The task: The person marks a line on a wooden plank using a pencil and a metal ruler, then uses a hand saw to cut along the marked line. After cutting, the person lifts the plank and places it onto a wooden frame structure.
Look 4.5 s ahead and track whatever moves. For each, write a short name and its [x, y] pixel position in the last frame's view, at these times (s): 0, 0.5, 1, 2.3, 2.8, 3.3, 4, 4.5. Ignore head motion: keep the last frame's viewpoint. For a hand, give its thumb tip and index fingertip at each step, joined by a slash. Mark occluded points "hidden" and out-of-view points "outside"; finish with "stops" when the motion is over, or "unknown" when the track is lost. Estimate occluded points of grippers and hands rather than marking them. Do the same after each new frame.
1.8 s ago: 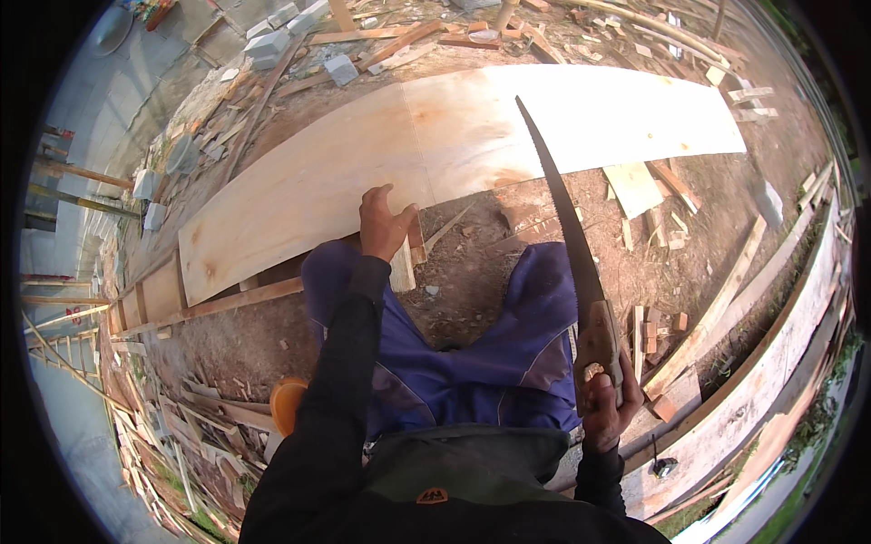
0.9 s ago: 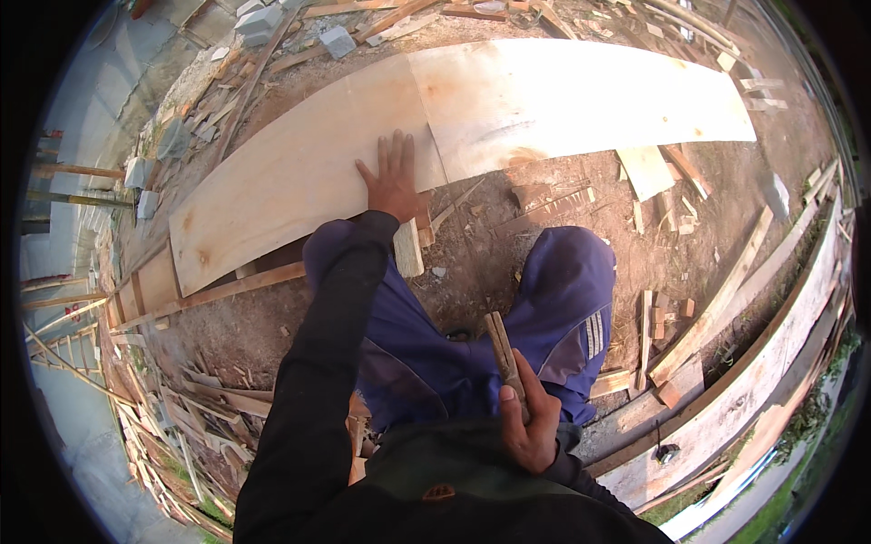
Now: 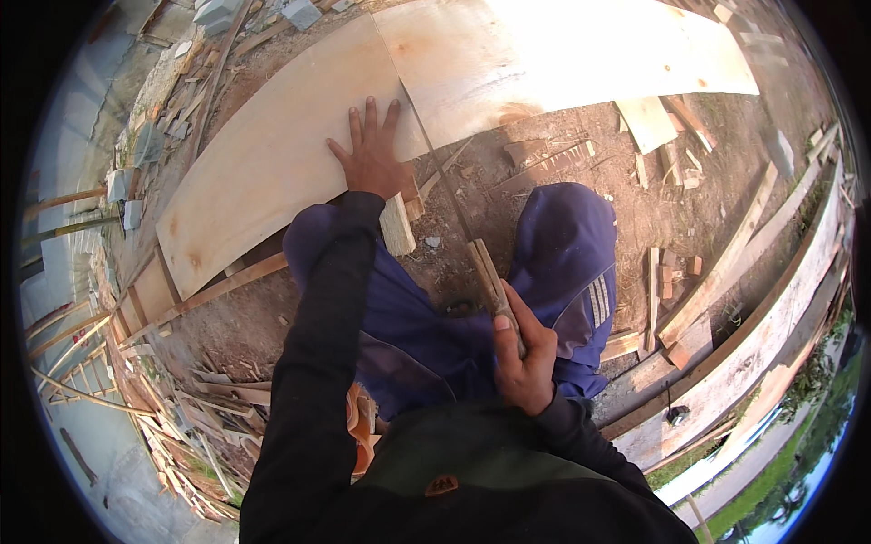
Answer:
hand saw with wooden handle: [463, 220] [453, 216] [449, 197] [460, 199] [450, 183] [451, 191] [439, 171] [455, 202]
right hand: [497, 322]/[503, 282] [486, 301]/[492, 264] [482, 287]/[491, 249] [495, 291]/[503, 252] [486, 269]/[490, 233] [483, 282]/[489, 247] [467, 264]/[472, 231] [485, 287]/[493, 250]

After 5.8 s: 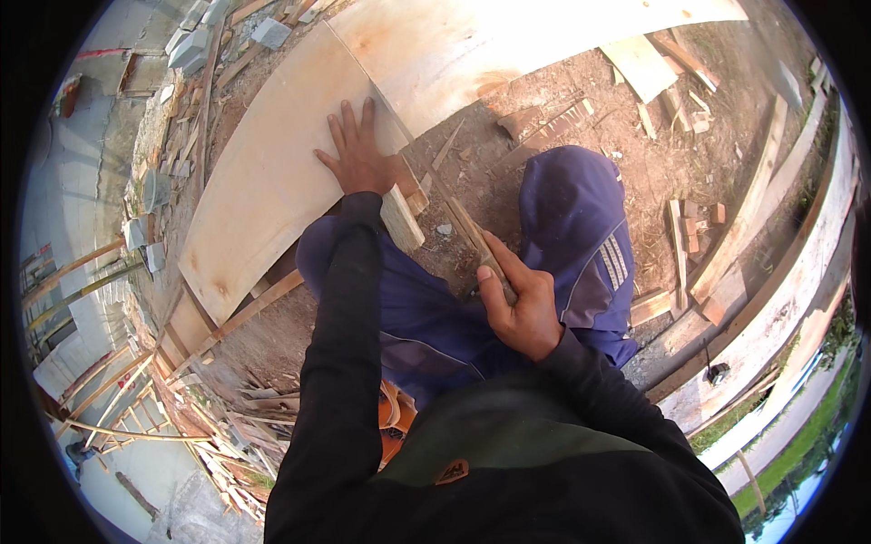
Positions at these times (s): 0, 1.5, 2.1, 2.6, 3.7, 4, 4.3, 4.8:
hand saw with wooden handle: [437, 184] [437, 174] [449, 185] [423, 153] [428, 162] [434, 160] [464, 216] [445, 179]
right hand: [479, 263]/[484, 222] [488, 255]/[487, 222] [498, 262]/[499, 229] [470, 228]/[473, 201] [483, 247]/[484, 215] [481, 234]/[481, 203] [510, 298]/[510, 263] [494, 260]/[496, 227]

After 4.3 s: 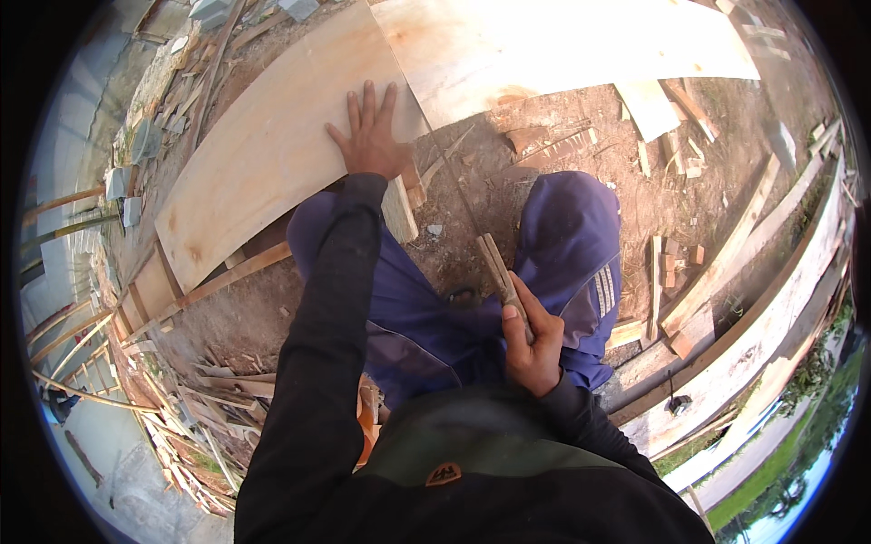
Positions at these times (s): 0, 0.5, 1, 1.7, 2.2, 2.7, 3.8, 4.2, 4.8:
hand saw with wooden handle: [471, 215] [458, 176] [456, 172] [456, 175] [451, 163] [462, 207] [633, 229] stops
longer plywood panel: [582, 38] [582, 38] [582, 38] [582, 38] [582, 38] [582, 38] [582, 38] [611, 41] [615, 39]
right hand: [503, 302]/[507, 268] [492, 263]/[497, 231] [489, 263]/[494, 233] [485, 257]/[490, 225] [483, 255]/[489, 225] [492, 287]/[496, 255] [592, 271]/[595, 263] [555, 112]/[560, 116] [586, 77]/[578, 74]

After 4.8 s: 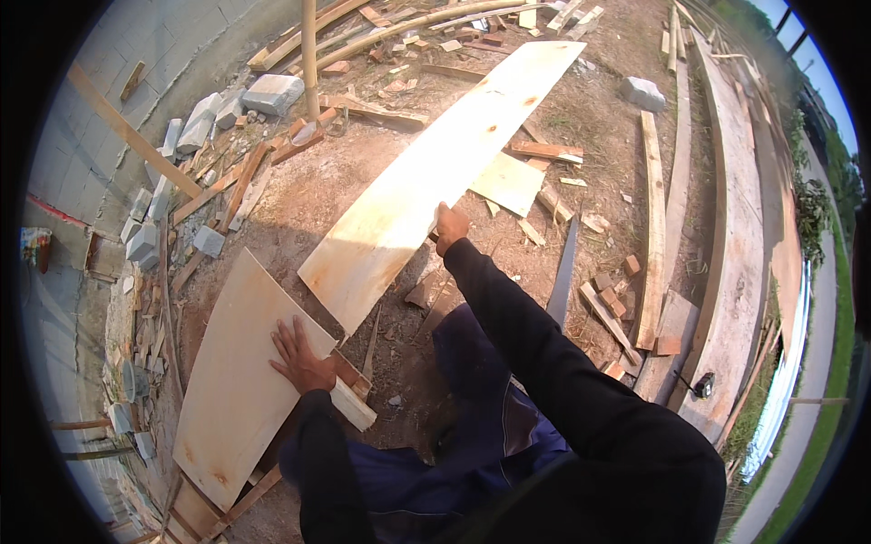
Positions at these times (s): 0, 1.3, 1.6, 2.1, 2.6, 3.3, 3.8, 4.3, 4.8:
shorter plywood panel: [248, 374] [286, 338] [242, 361] [236, 401] [236, 401] [208, 452] [247, 367] [268, 328] [265, 220]
longer plywood panel: [442, 163] [830, 284] [801, 301] stops
short wooden block: [350, 403] [350, 403] [350, 403] [350, 403] [350, 403] [350, 403] [350, 403] [350, 403] [319, 331]
left hand: [335, 353]/[300, 314] [352, 344]/[325, 306] [310, 362]/[272, 326] [297, 414]/[276, 407] [351, 486]/[355, 470] [249, 481]/[214, 503] [190, 422]/[182, 418] [230, 414]/[220, 405] [185, 385]/[181, 381]
right hand: [450, 202]/[444, 203] [821, 315]/[819, 316] [747, 300]/[758, 302] [669, 301]/[688, 289] [373, 324]/[376, 293] [286, 297]/[296, 307] [345, 284]/[352, 289] [364, 280]/[353, 326] [344, 372]/[367, 367]

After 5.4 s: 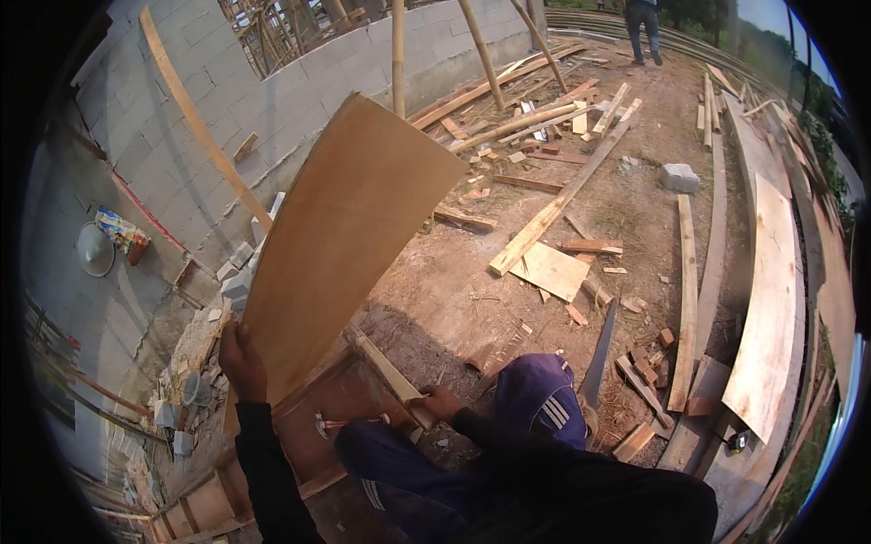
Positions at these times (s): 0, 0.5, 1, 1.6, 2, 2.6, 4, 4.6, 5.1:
shorter plywood panel: [327, 245] [309, 256] [397, 341] [375, 357] [272, 277] [168, 427] [245, 541] outside outside
short wooden block: [391, 377] [514, 313] [394, 259] stops
long wooden frame: [286, 456] [286, 456] [286, 456] [286, 456] [286, 456] [286, 456] [286, 456] [271, 450] [260, 426]
long pale timber batten: [687, 299] [687, 299] [687, 299] [683, 297] [674, 303] [673, 302] [664, 301] stops
left hand: [240, 328]/[242, 326] [227, 348]/[229, 349] [340, 398]/[337, 390] [342, 374]/[341, 363] [169, 338]/[165, 333] unknown
right hand: [411, 403]/[419, 394] [494, 338]/[502, 328] [527, 393]/[541, 382] [680, 393]/[690, 385] [664, 390]/[683, 389] [655, 374]/[674, 362] [534, 363]/[539, 351] [429, 430]/[415, 410] [383, 389]/[383, 360]

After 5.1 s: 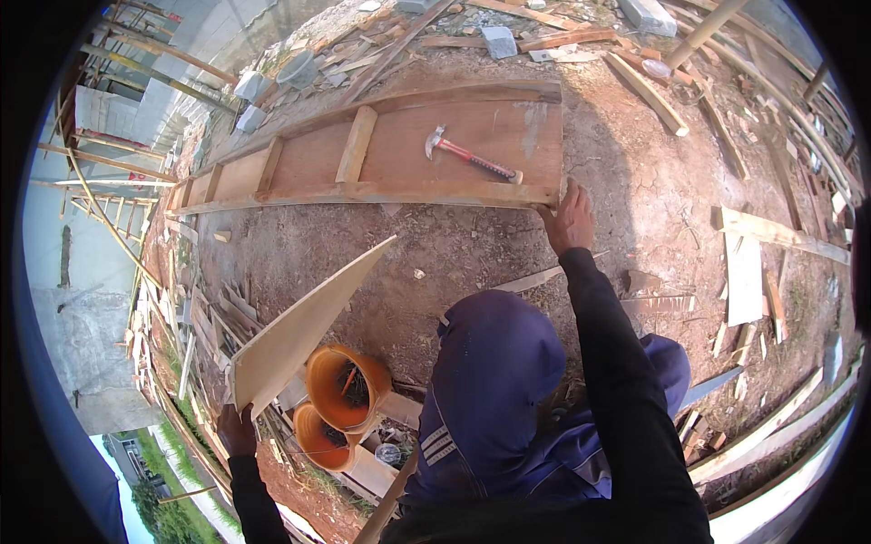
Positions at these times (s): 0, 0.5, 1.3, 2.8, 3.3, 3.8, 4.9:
shorter plywood panel: [299, 326] [281, 254] [309, 205] [369, 159] [478, 205] [475, 247] [712, 240]
long wooden frame: [354, 147] [399, 108] stops
long pale timber batten: [759, 428] [759, 428] [747, 439] [676, 282] stops
left hand: [245, 407]/[237, 414] [255, 355]/[240, 334] [263, 280]/[254, 272] [286, 266]/[283, 248] [412, 254]/[414, 232] [440, 351]/[441, 339] [740, 384]/[728, 391]
right hand: [539, 207]/[569, 180] [703, 325]/[719, 329] [677, 468]/[683, 478] [689, 377]/[707, 373] [541, 486]/[543, 453] [685, 469]/[686, 453] [848, 296]/[848, 297]

